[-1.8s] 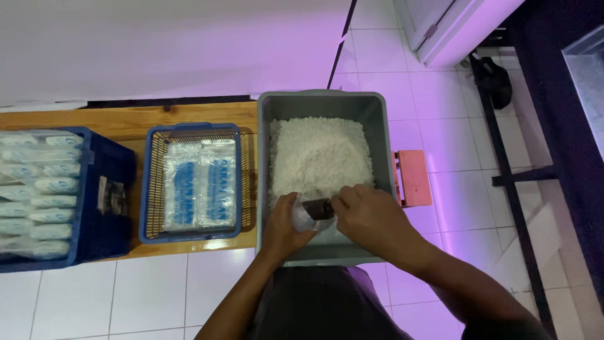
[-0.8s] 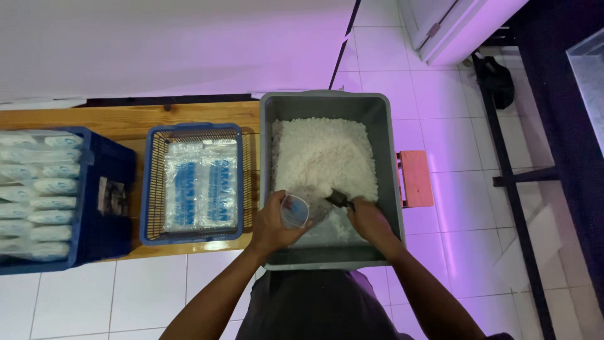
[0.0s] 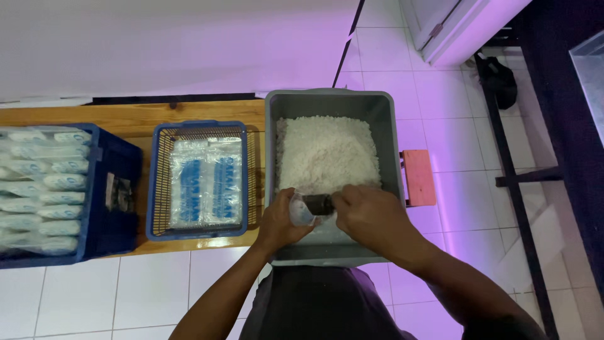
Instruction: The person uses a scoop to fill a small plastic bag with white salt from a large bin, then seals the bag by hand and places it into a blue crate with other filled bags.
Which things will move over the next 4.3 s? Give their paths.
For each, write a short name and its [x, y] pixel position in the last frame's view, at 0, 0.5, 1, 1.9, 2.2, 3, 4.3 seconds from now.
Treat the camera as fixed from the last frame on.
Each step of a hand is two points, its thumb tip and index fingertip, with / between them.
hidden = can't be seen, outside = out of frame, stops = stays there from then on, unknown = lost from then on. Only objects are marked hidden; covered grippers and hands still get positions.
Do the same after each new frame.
small black scoop: [320, 204] [346, 213] [344, 193] [353, 215] [324, 203] [333, 197] [349, 192]
right hand: [341, 209]/[347, 204] [355, 222]/[359, 221] [359, 202]/[358, 196] [364, 222]/[372, 225] [333, 213]/[338, 215] [350, 205]/[353, 192] [359, 201]/[362, 199]

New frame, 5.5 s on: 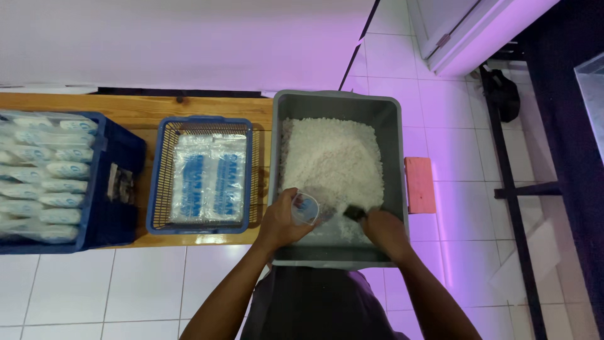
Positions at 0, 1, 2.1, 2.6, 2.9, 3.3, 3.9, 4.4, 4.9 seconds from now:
small black scoop: [356, 213] [323, 204] [334, 197] [335, 199] [319, 205] [354, 219] [332, 196] [343, 197] [343, 197]
right hand: [363, 222]/[370, 226] [339, 209]/[347, 203] [348, 203]/[347, 199] [352, 203]/[357, 198] [334, 211]/[344, 208] [366, 229]/[373, 229] [341, 205]/[345, 205] [360, 203]/[364, 196] [361, 212]/[368, 210]

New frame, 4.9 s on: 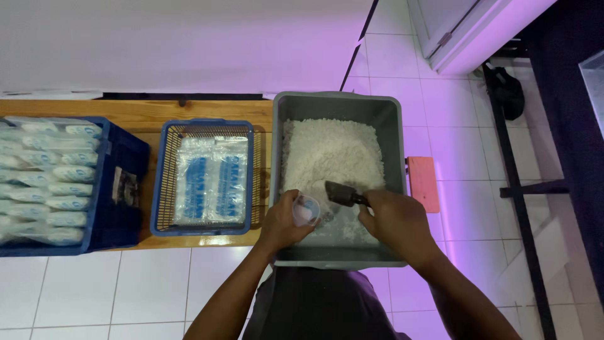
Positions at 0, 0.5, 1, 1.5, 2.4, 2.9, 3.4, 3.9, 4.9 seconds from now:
small black scoop: [343, 195] [363, 203] [354, 189] [325, 204] [329, 205] [347, 195] [322, 207] [353, 213] [324, 207]
right hand: [362, 210]/[368, 208] [368, 215]/[373, 224] [365, 200]/[369, 196] [341, 207]/[351, 204] [337, 209]/[342, 219] [365, 203]/[366, 198] [337, 213]/[346, 205] [362, 221]/[368, 225] [340, 212]/[347, 203]

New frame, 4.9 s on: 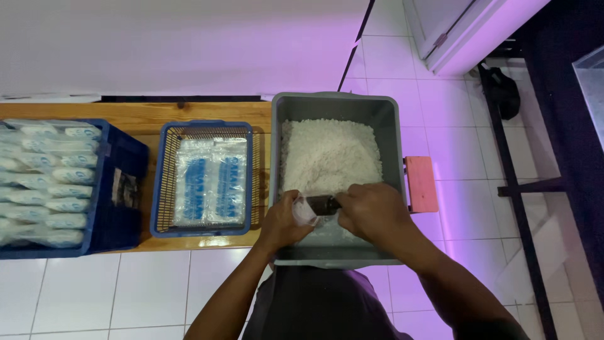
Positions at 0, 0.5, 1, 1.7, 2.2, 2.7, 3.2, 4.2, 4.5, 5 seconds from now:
small black scoop: [323, 205] [356, 202] [334, 207] [331, 196] [340, 209] [349, 200] [335, 189] [320, 223] [371, 201] [388, 192]
clear plastic bag with blue print: [304, 212] [309, 210] [307, 227] stops
left hand: [314, 225]/[299, 193] [314, 223]/[298, 196] [316, 236]/[303, 209] stops
right hand: [339, 210]/[346, 201] [366, 212]/[376, 214] [344, 214]/[350, 216] [341, 200]/[341, 200] [360, 214]/[362, 207] [364, 211]/[374, 209] [343, 198]/[350, 202] [340, 229]/[350, 228] [389, 217]/[399, 214] [403, 192]/[402, 194]

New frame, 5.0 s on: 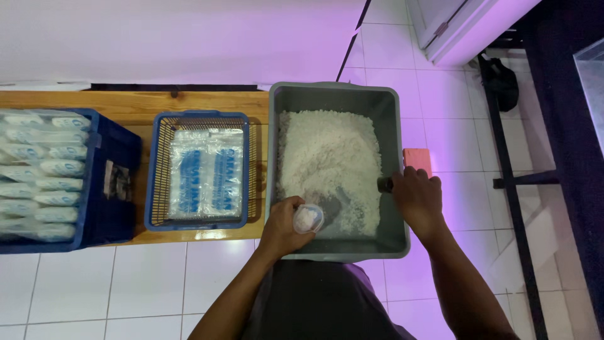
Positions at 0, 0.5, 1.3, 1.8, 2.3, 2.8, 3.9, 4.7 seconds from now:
small black scoop: [386, 185] [371, 184] [379, 186] stops
clear plastic bag with blue print: [308, 218] [307, 218] [303, 211] [330, 196] [337, 209] [328, 187] [325, 202] [320, 200]
left hand: [312, 233]/[301, 204] [311, 232]/[299, 202] [317, 230]/[288, 193] [334, 218]/[318, 185] [326, 240]/[329, 210] [333, 213]/[331, 192] [332, 209]/[327, 193] [326, 190]/[322, 183]
right hand: [401, 186]/[400, 188] [383, 187]/[381, 183] [311, 216]/[317, 219] [336, 198]/[343, 193] [372, 201]/[377, 196] [337, 212]/[334, 187] [323, 225]/[322, 223] [319, 234]/[312, 225]

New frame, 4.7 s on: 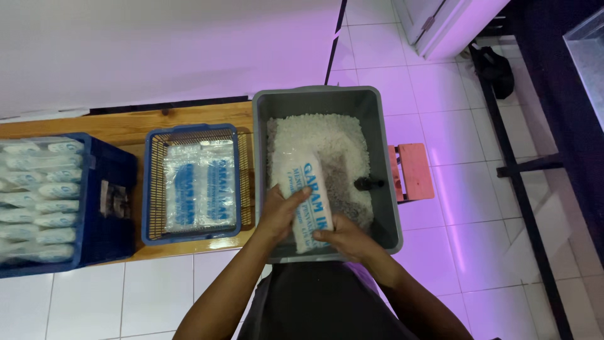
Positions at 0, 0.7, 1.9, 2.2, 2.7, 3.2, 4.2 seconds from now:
left hand: [312, 190]/[308, 184] [309, 183]/[307, 178] [316, 203]/[304, 176] [316, 218]/[303, 176] [318, 225]/[311, 194] [316, 222]/[311, 197] [314, 204]/[308, 191]
right hand: [310, 235]/[303, 227] [309, 237]/[306, 224] [309, 237]/[306, 218] [305, 230]/[302, 217] [312, 216]/[306, 220] [313, 226]/[304, 221] [309, 216]/[303, 219]

